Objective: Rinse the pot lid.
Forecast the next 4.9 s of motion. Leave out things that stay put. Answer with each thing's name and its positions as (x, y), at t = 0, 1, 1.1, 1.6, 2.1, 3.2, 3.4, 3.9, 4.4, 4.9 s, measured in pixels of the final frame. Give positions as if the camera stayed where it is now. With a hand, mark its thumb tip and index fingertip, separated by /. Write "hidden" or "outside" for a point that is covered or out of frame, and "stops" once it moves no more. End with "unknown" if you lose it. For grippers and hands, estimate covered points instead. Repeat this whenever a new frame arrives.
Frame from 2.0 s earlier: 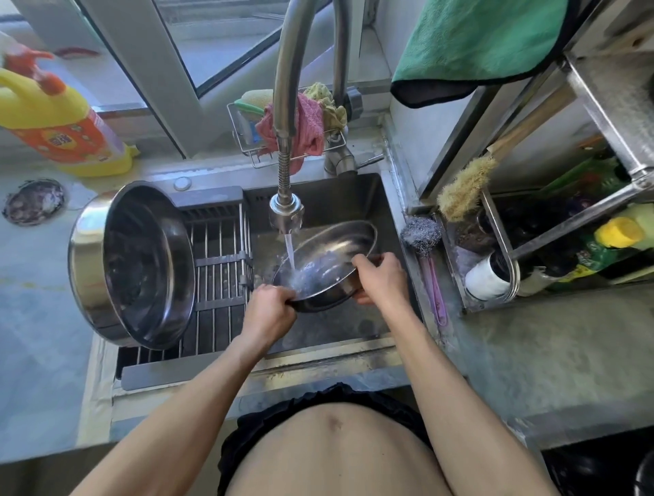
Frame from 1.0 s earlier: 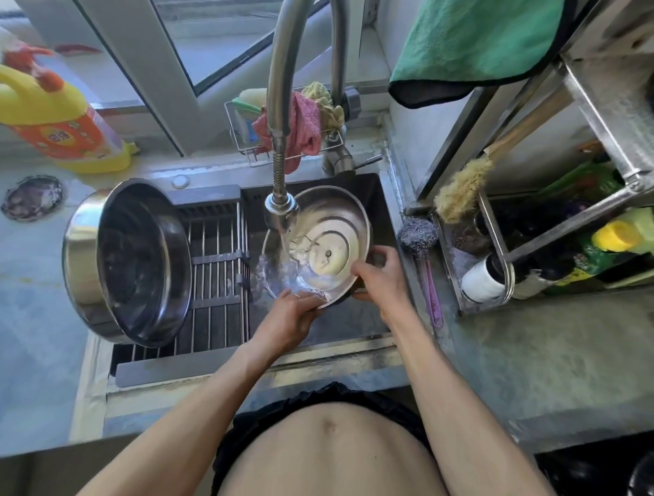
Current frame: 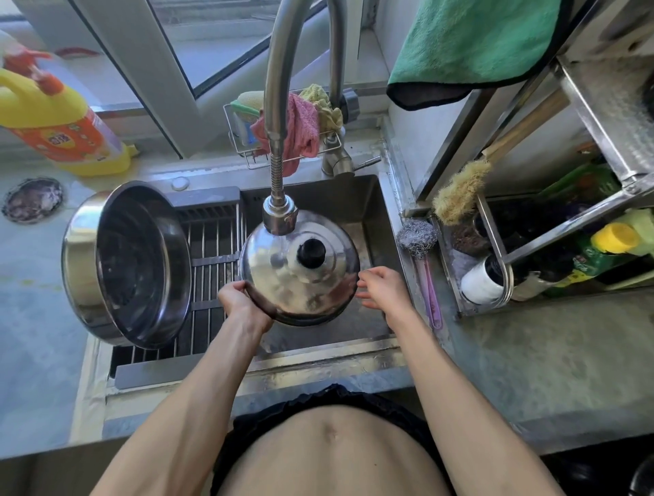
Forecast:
small steel pot lid with black knob: (300, 268) (303, 261) (303, 260) (308, 262) (322, 283) (351, 279) (346, 281) (281, 274) (183, 258) (193, 268)
left hand: (253, 284)/(252, 282) (256, 238)/(263, 242) (258, 239)/(266, 242) (253, 249)/(273, 251) (300, 264)/(302, 279) (279, 274)/(277, 283) (271, 276)/(269, 281) (238, 293)/(239, 287) (201, 327)/(209, 318) (199, 335)/(207, 326)
right hand: (361, 273)/(359, 275) (336, 173)/(360, 170) (332, 167)/(368, 161) (335, 233)/(338, 243) (344, 253)/(356, 269) (344, 259)/(363, 248) (342, 260)/(361, 249) (292, 302)/(299, 266) (167, 237)/(208, 215) (183, 240)/(223, 231)

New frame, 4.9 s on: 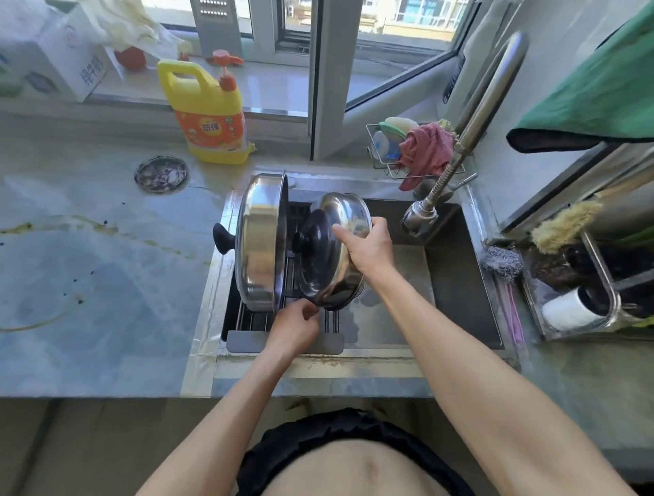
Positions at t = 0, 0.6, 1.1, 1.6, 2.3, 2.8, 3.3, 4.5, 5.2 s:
small steel pot lid with black knob: (331, 251) (322, 253) (341, 251) (336, 247) (330, 248) (330, 259) (350, 248) (337, 238) (325, 250)
left hand: (314, 314)/(316, 309) (326, 312)/(296, 275) (340, 302)/(315, 267) (352, 279)/(309, 241) (328, 277)/(303, 249) (327, 285)/(302, 246) (314, 246)/(318, 226) (305, 201)/(319, 215) (302, 243)/(297, 224)
right hand: (335, 224)/(360, 224) (322, 238)/(329, 241) (345, 238)/(351, 244) (346, 245)/(348, 250) (360, 249)/(360, 202) (350, 199)/(333, 199) (359, 209)/(355, 219) (358, 195)/(351, 188) (359, 260)/(362, 236)

